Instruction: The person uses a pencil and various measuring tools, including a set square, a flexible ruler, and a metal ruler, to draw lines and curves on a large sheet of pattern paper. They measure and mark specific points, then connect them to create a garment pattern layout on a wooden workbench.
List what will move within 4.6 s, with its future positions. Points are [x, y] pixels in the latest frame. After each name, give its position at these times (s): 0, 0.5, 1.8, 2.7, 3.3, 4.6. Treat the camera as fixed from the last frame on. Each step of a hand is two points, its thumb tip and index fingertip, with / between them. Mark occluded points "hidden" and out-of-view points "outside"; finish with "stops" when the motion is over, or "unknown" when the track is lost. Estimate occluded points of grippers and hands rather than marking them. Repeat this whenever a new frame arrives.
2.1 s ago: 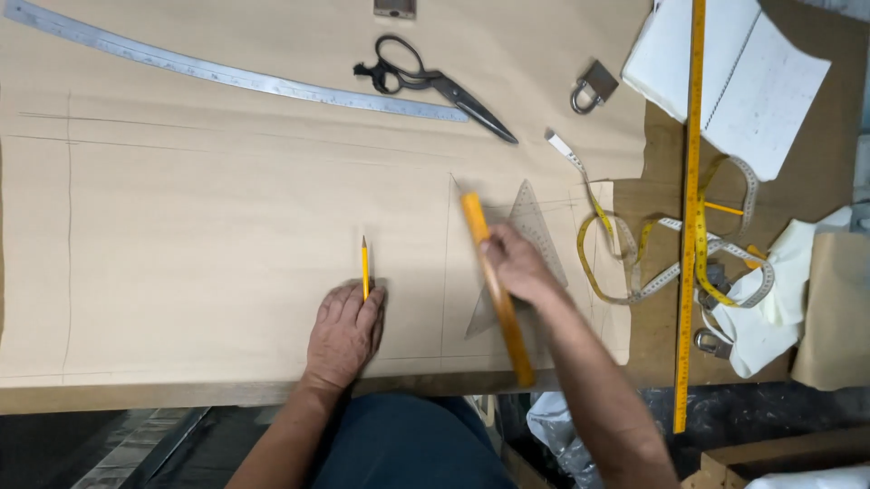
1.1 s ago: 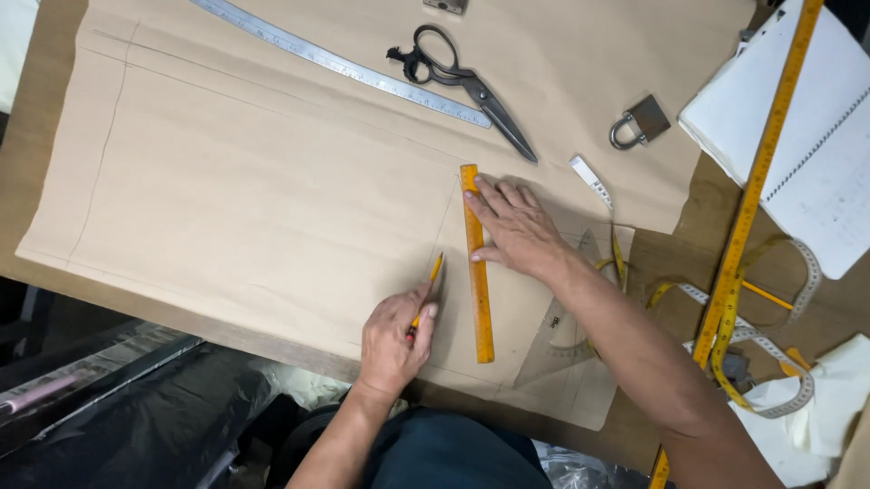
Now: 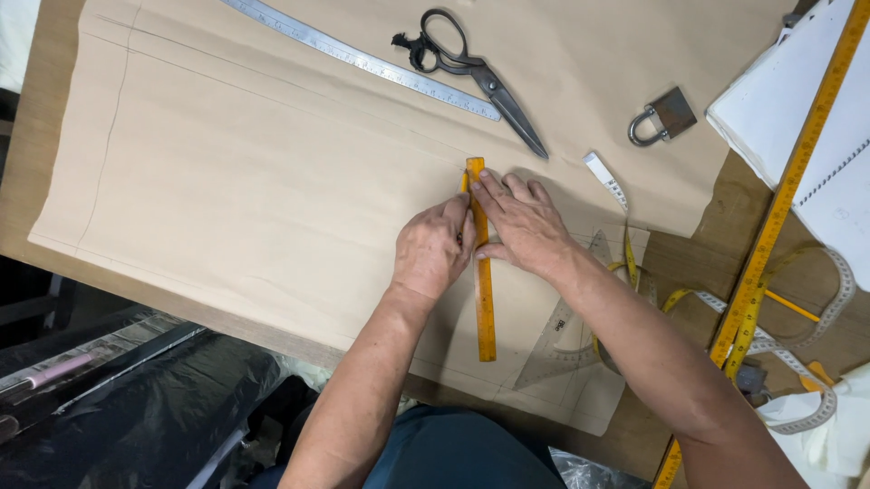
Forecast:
short orange ruler: [483, 259] [483, 265] [424, 211] [428, 214] [399, 320] [493, 251]
yellow pencil: [464, 193] [419, 349] [441, 175] [392, 183] [324, 243] [440, 253]
left hand: [471, 215]/[467, 200] [411, 358]/[424, 342] [446, 178]/[458, 164] [397, 191]/[397, 194] [320, 290]/[329, 262] [445, 281]/[442, 254]
right hand: [477, 256]/[474, 185] [478, 259]/[478, 186] [437, 209]/[489, 163] [431, 207]/[487, 162] [405, 316]/[472, 296] [488, 248]/[484, 178]

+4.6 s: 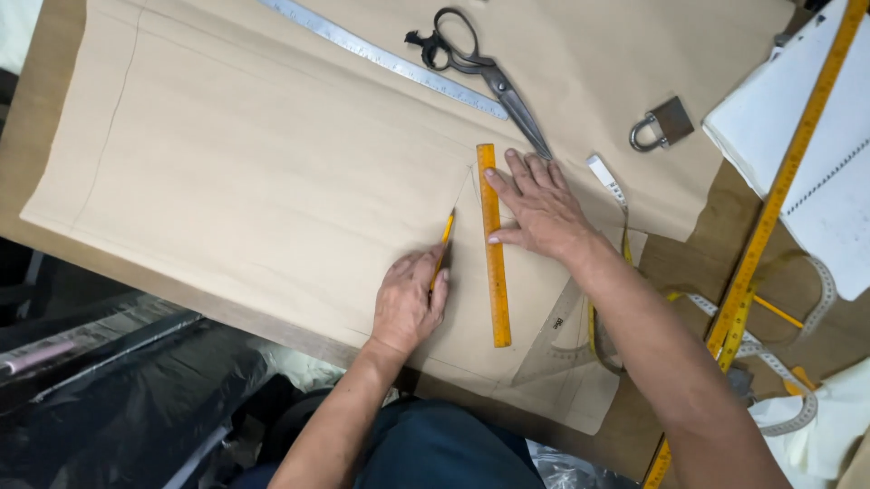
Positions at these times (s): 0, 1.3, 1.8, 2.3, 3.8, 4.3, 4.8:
short orange ruler: [493, 246] [489, 240] [489, 239] [497, 239] [466, 360] [413, 315] [370, 267]
yellow pencil: [443, 244] [465, 189] [466, 187] [466, 196] [266, 200] [265, 201] [247, 196]
left hand: [447, 272]/[445, 246] [468, 220]/[461, 206] [465, 212]/[461, 213] [463, 221]/[460, 225] [278, 256]/[276, 219] [273, 253]/[275, 219] [238, 245]/[252, 219]
right hand: [489, 243]/[488, 174] [488, 236]/[484, 171] [487, 237]/[484, 171] [493, 237]/[484, 173] [446, 321]/[464, 309] [444, 277]/[442, 276] [402, 260]/[426, 259]

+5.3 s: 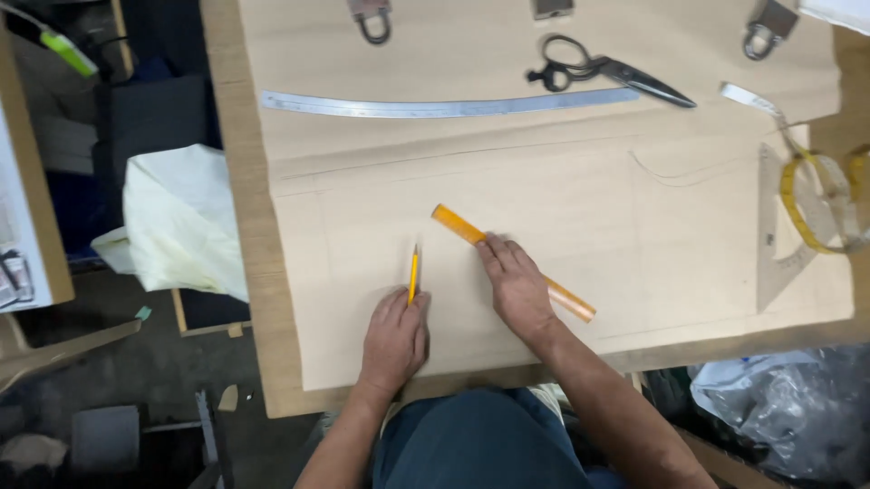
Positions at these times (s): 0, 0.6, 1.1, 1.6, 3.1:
short orange ruler: [514, 262] [433, 199] [421, 179] stops
yellow pencil: [413, 276] [375, 272] [366, 271] [348, 280] [432, 147]
left hand: [421, 317]/[425, 294] [381, 313]/[386, 288] [366, 310]/[376, 284] [362, 305]/[364, 279] [440, 150]/[443, 149]
right hand: [494, 270]/[481, 244] [408, 217]/[394, 204] [406, 215]/[403, 182] [402, 213]/[397, 184] [410, 227]/[409, 194]

